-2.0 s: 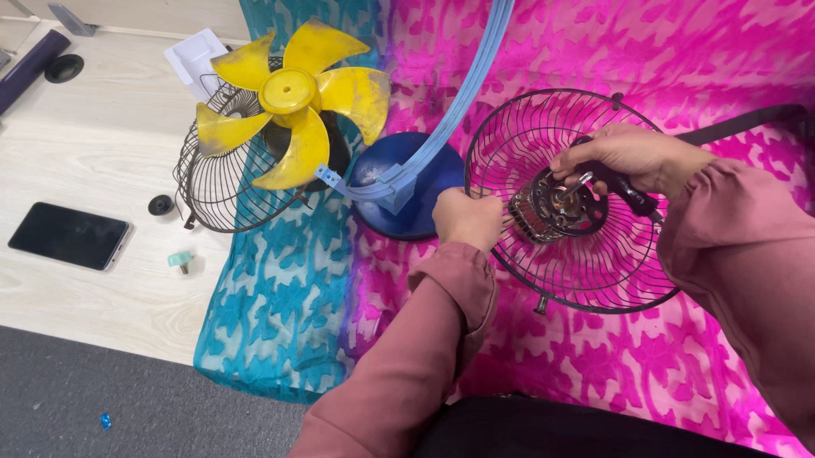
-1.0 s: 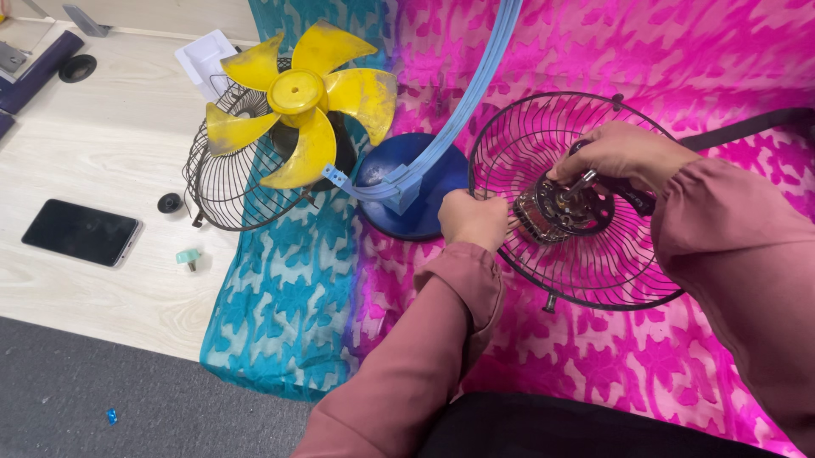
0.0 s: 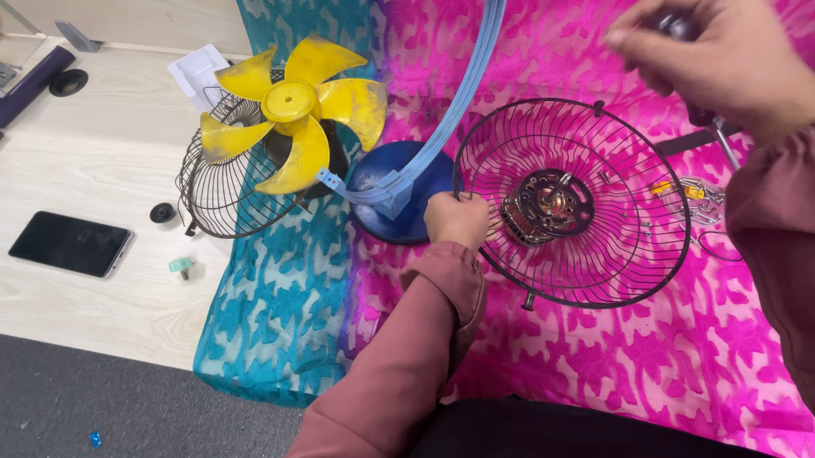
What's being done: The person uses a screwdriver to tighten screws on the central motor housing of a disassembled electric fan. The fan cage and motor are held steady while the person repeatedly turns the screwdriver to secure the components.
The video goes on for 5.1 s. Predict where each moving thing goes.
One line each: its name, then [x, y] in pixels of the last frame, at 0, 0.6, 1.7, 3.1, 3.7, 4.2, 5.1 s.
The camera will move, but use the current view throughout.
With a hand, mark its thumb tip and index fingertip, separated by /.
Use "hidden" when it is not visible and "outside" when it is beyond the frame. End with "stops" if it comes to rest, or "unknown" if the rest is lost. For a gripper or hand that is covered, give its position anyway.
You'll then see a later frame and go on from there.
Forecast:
dark-handled screwdriver: [703, 108] [627, 199] [630, 206] [650, 109] [613, 118] [613, 118] [576, 121]
left hand: [476, 197]/[479, 202] [483, 197]/[485, 206] [558, 233]/[534, 194] [553, 234]/[533, 209] [552, 233]/[535, 211] [552, 232]/[535, 212] [553, 231]/[535, 205]
right hand: [625, 48]/[623, 55] [546, 178]/[550, 181] [561, 168]/[557, 174] [696, 73]/[735, 27] [634, 79]/[668, 45] [633, 78]/[667, 45] [585, 102]/[582, 39]

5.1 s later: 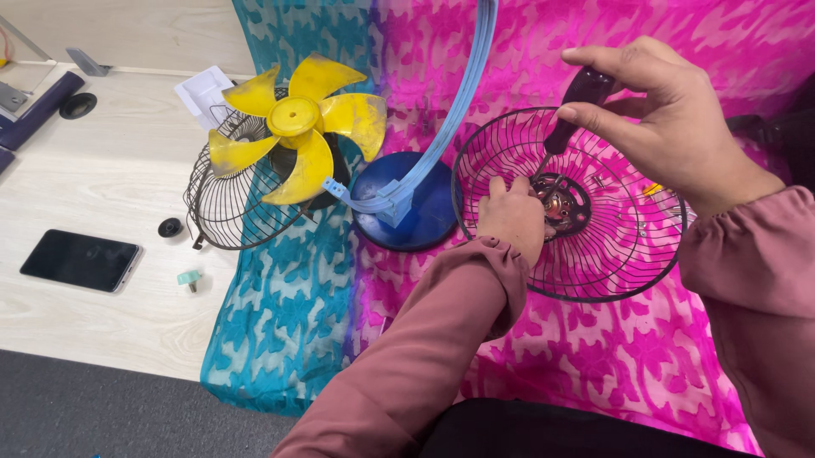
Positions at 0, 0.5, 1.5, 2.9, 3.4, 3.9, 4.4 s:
right hand: [571, 111]/[566, 55] [570, 100]/[556, 52] [563, 92]/[552, 46] [556, 91]/[538, 33] [561, 80]/[548, 17] [570, 94]/[558, 32] [576, 86]/[557, 46]

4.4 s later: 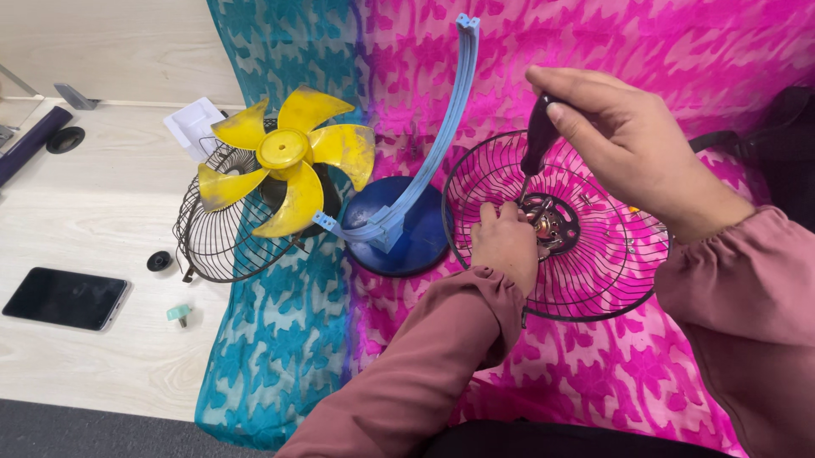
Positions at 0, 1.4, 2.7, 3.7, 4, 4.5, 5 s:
right hand: [553, 117]/[533, 81] [553, 122]/[523, 95] [555, 112]/[542, 68] [574, 117]/[562, 73] [554, 120]/[550, 79] [563, 118]/[558, 79] [564, 118]/[558, 78]

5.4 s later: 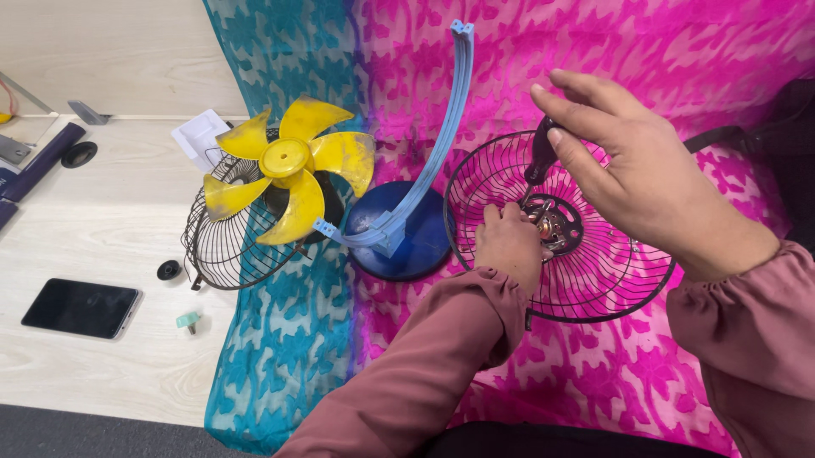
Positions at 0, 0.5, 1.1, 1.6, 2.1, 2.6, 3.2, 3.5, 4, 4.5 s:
right hand: [549, 140]/[538, 89] [563, 127]/[549, 82] [549, 141]/[545, 98] [545, 151]/[544, 108] [535, 140]/[535, 102] [540, 132]/[546, 83] [542, 136]/[536, 87] [528, 149]/[527, 114] [540, 121]/[543, 72] [533, 133]/[529, 74]

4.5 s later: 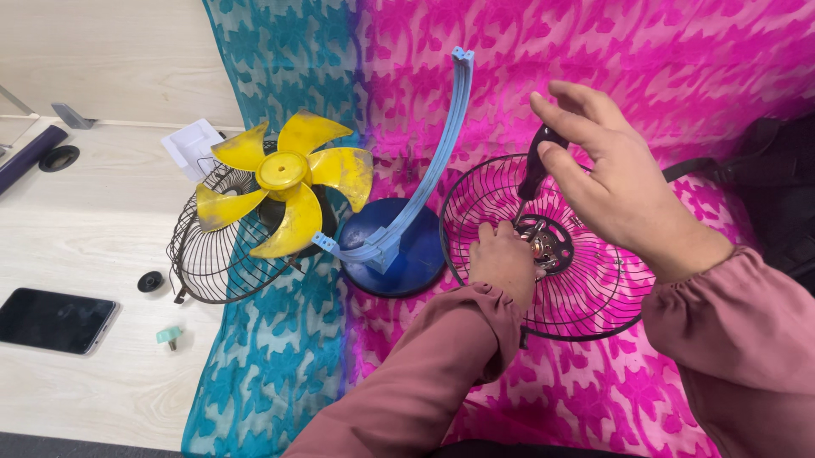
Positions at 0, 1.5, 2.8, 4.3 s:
right hand: [530, 156]/[528, 100] [555, 156]/[542, 102] [540, 171]/[528, 124] [548, 159]/[546, 114]

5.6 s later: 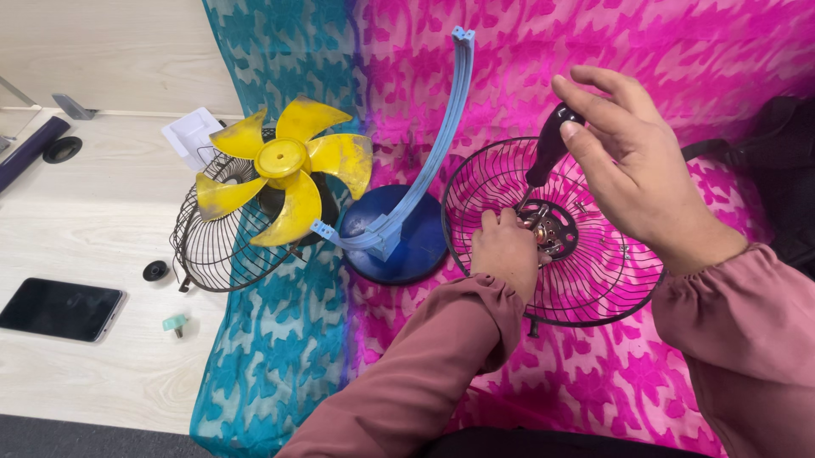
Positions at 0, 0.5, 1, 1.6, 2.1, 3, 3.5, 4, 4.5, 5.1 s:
right hand: [555, 136]/[554, 89] [553, 132]/[552, 85] [560, 129]/[560, 89] [550, 126]/[559, 87] [571, 115]/[557, 74] [571, 132]/[556, 94] [562, 145]/[557, 96] [577, 136]/[575, 79] [576, 132]/[569, 86] [562, 148]/[551, 95]

